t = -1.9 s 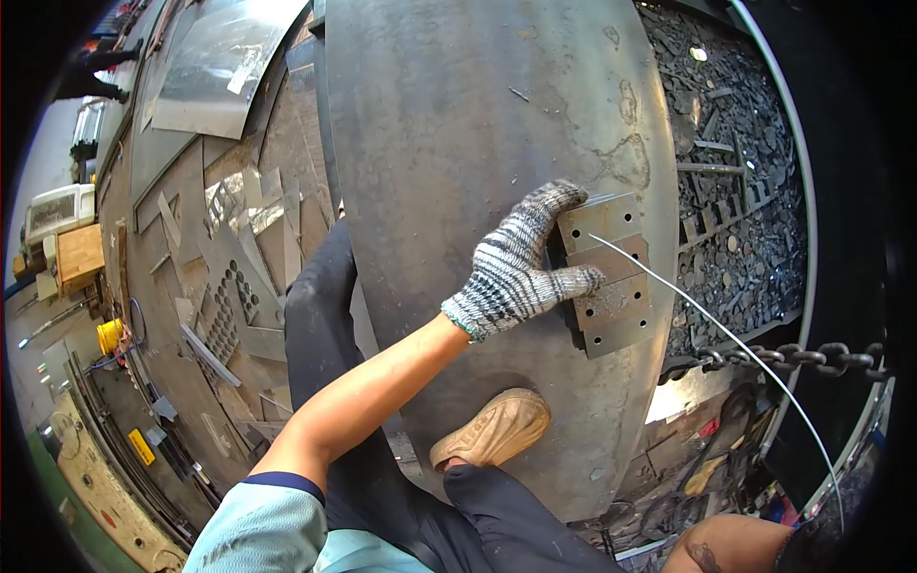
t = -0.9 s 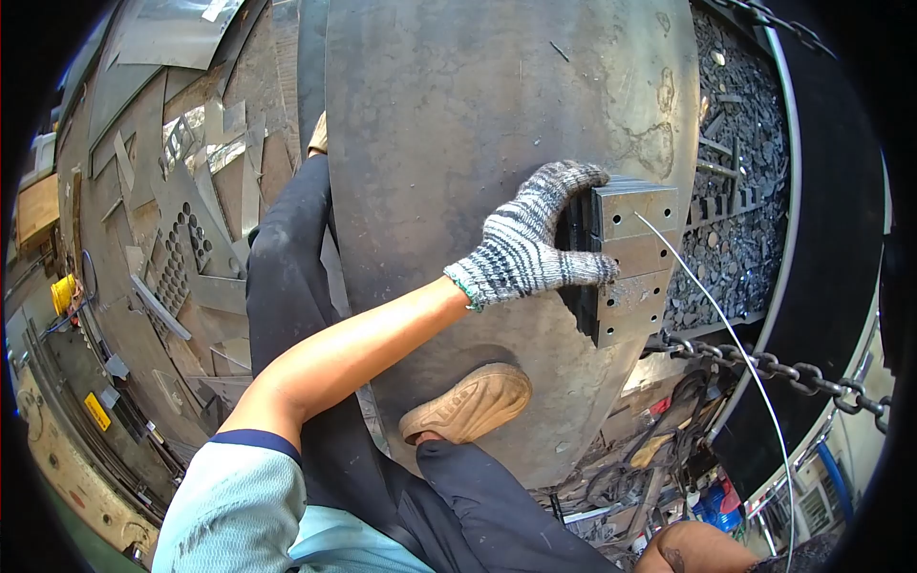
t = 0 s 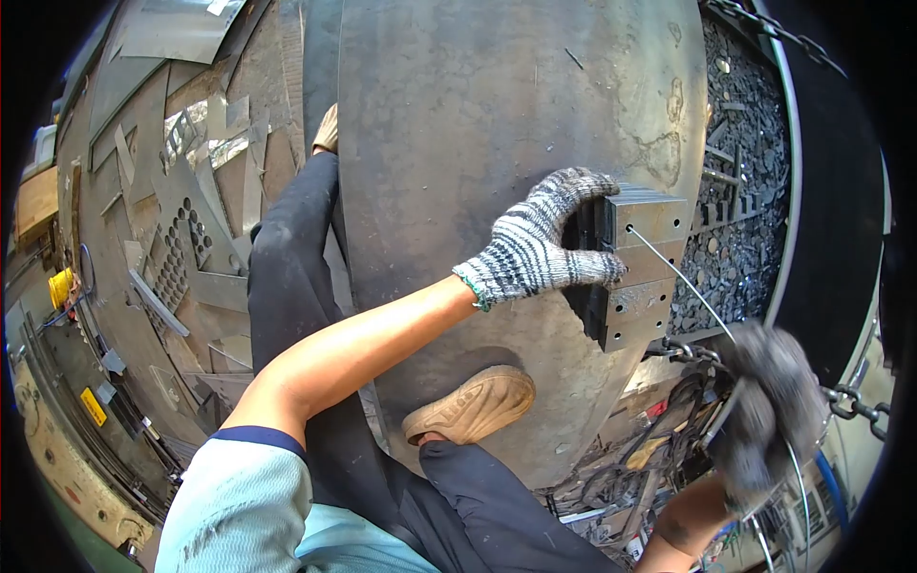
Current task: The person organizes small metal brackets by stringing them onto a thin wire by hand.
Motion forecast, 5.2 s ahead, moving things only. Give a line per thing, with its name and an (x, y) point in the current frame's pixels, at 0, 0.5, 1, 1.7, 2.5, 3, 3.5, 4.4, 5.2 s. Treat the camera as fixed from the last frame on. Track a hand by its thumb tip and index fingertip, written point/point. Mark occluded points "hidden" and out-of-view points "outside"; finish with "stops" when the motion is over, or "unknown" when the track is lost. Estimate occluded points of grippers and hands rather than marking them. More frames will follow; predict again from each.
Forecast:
thin metal wire: (712, 312) (746, 344) (718, 370) (741, 342) (714, 310) (667, 271) (691, 261) (745, 267) (677, 435)
tall stack of metal brackets: (642, 219) (637, 215) (630, 212) (626, 208) (623, 212) (628, 215) (659, 213) (697, 237) (695, 279)
left hand: (612, 275)/(607, 190) (605, 266)/(601, 186) (586, 243)/(595, 178) (581, 241)/(590, 185) (550, 204)/(547, 181) (563, 220)/(554, 193) (624, 209)/(620, 189) (659, 188)/(699, 185) (696, 234)/(716, 240)
right hand: (733, 390)/(746, 352) (657, 256)/(648, 248) (633, 254)/(625, 240) (635, 246)/(625, 235) (769, 349)/(771, 313) (695, 301)/(681, 299) (740, 294)/(742, 273) (801, 305)/(792, 286) (684, 379)/(672, 360)

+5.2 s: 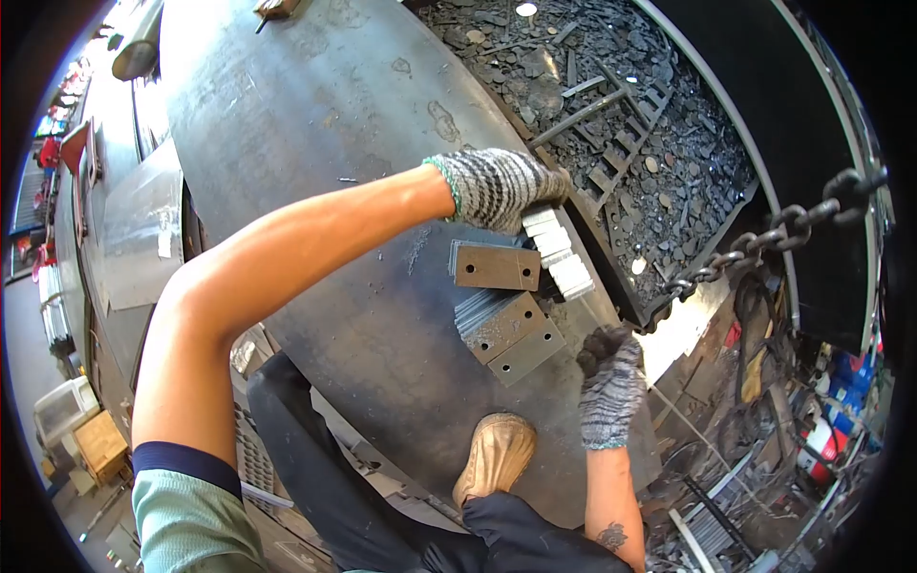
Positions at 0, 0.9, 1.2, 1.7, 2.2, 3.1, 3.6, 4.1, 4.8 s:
thin metal wire: (662, 398) (595, 338) (518, 157) (533, 140) (512, 134) (512, 134) (512, 134) (500, 120) (483, 100)
tall stack of metal brackets: (557, 254) (563, 279) (556, 278) (567, 288) (566, 297) hidden hidden (569, 303) (569, 303)
small stack of metal brackets: (496, 266) (496, 266) (496, 266) (496, 266) (496, 266) (482, 262) (451, 251) (442, 106) (443, 124)
left hand: (519, 220)/(554, 200) (534, 211)/(539, 206) (527, 199)/(517, 140) (563, 213)/(547, 217) (537, 207)/(526, 187) (477, 289)/(471, 227) (445, 291)/(419, 230) (463, 176)/(401, 118) (445, 144)/(409, 109)
right hand: (632, 341)/(614, 329) (610, 360)/(628, 348) (576, 348)/(582, 335) (568, 351)/(601, 306) (572, 362)/(592, 323) (481, 304)/(486, 218) (454, 284)/(455, 240) (383, 137)/(412, 70) (495, 132)/(493, 124)

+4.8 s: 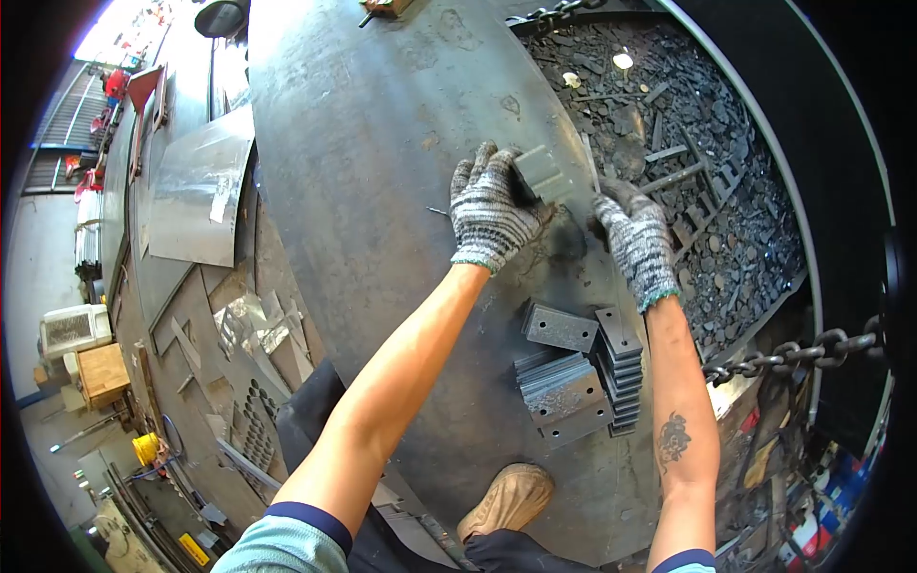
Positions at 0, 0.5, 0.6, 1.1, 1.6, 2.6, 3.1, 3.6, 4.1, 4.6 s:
thin metal wire: (590, 165) (587, 178) (588, 174) (571, 173) (568, 170) (574, 174) hidden hidden hidden hidden
small stack of metal brackets: (542, 175) (532, 134) (529, 130) (524, 117) (531, 126) (547, 140) (577, 183) (617, 278) (610, 296) (606, 296)
small stack of metal brackets: (560, 328) (560, 328) (560, 328) (560, 328) (560, 328) (560, 328) (560, 328) (560, 328) (560, 328) (539, 328)
left hand: (544, 199)/(515, 154) (550, 167)/(513, 123) (548, 165)/(509, 124) (541, 150)/(502, 114) (546, 160)/(509, 118) (564, 174)/(518, 131) (571, 203)/(547, 163) (598, 276)/(600, 238) (548, 359)/(567, 305) (579, 324)/(572, 311)
right hand: (596, 202)/(594, 191) (600, 213)/(593, 195) (603, 214)/(594, 196) (598, 213)/(588, 196) (596, 210)/(587, 194) (599, 209)/(594, 194) (597, 223)/(608, 199) (643, 310)/(642, 285) (643, 322)/(651, 295) (669, 315)/(680, 287)

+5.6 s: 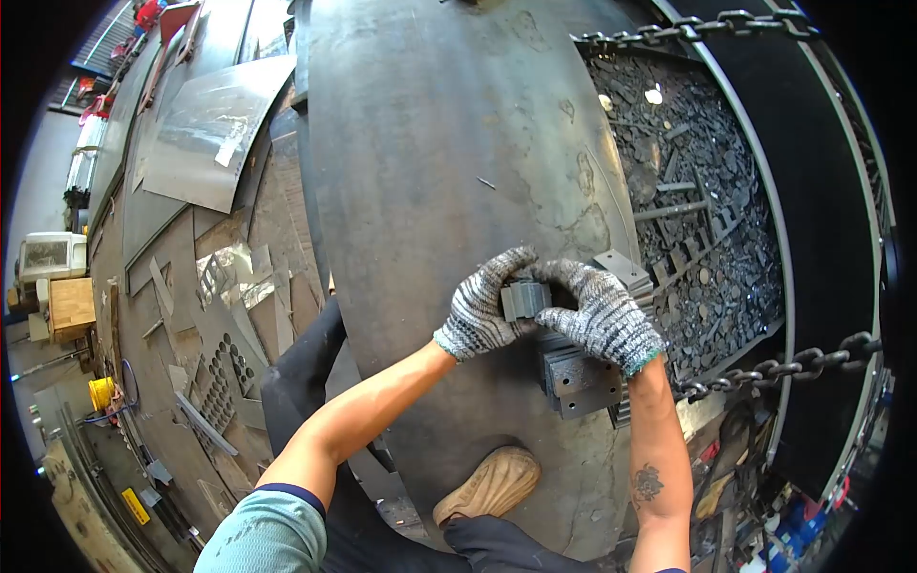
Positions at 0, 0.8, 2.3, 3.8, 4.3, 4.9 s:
thin metal wire: (608, 193) (601, 201) (594, 203) (601, 230) (588, 207) (563, 181)
small stack of metal brackets: (526, 299) (538, 178) (567, 152) (574, 168) (580, 177) (615, 256)
left hand: (540, 316)/(529, 260) (559, 205)/(556, 159) (551, 173)/(586, 148) (566, 187)/(598, 156) (562, 135)/(611, 156) (598, 192)/(605, 195)
right hand: (547, 312)/(544, 270) (619, 242)/(610, 228) (610, 252)/(607, 238) (613, 255)/(611, 244) (612, 254)/(611, 246) (705, 265)/(695, 258)

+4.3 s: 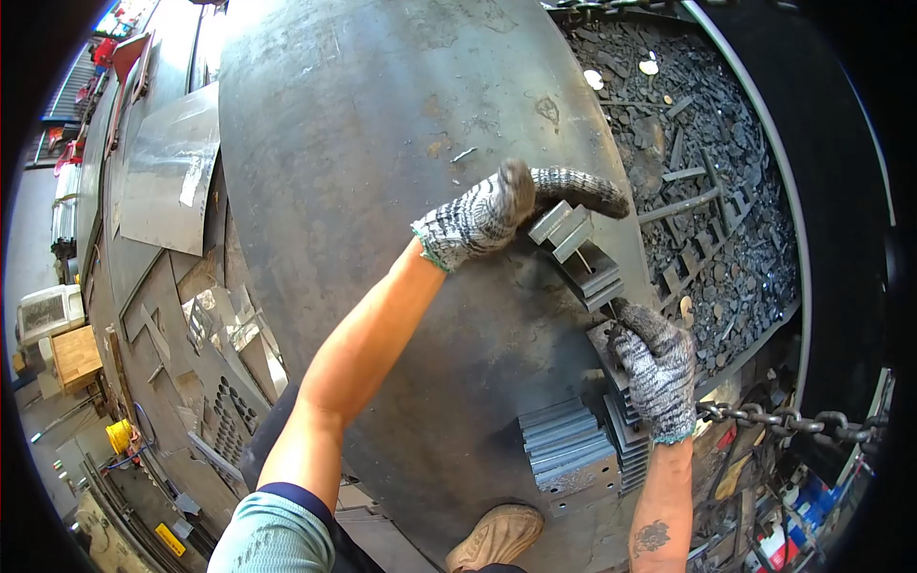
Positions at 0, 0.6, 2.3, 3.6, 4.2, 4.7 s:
thin metal wire: (586, 264) (545, 233) hidden (499, 197) stops
small stack of metal brackets: (573, 246) (615, 326) (598, 358) stops
left hand: (540, 200)/(620, 200) (600, 259)/(610, 250) unknown
right hand: (618, 336)/(617, 316) (736, 340)/(725, 328) unknown

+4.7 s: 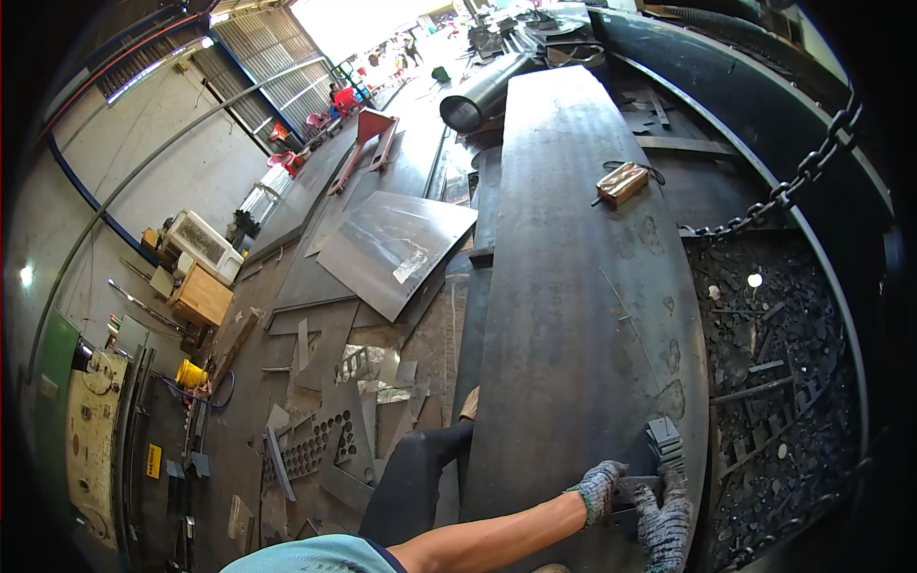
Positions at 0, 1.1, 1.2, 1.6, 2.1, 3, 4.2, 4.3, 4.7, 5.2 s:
thin metal wire: (635, 329) (635, 329) (635, 329) (635, 329) (635, 329) (579, 319) (566, 321) (566, 322) (565, 323) (580, 311)
small stack of metal brackets: (635, 490) (616, 478) (600, 459) (575, 470) (569, 442) (540, 295) (561, 308) (561, 310) (561, 314) (591, 322)
left hand: (626, 464)/(630, 482) (614, 504)/(610, 470) (605, 487)/(600, 472) (573, 467)/(593, 467) (577, 471)/(585, 447) (547, 321)/(561, 298) (562, 325)/(579, 282) (559, 328)/(579, 285) (550, 333)/(574, 293) (582, 350)/(600, 290)
right hand: (638, 490)/(664, 470) (692, 465)/(695, 453) (698, 463)/(704, 449) (585, 448)/(597, 411) (564, 434)/(565, 410) (606, 343)/(598, 331) (607, 343)/(604, 335) (607, 344)/(603, 335) (607, 346)/(603, 335) (620, 339)/(616, 330)

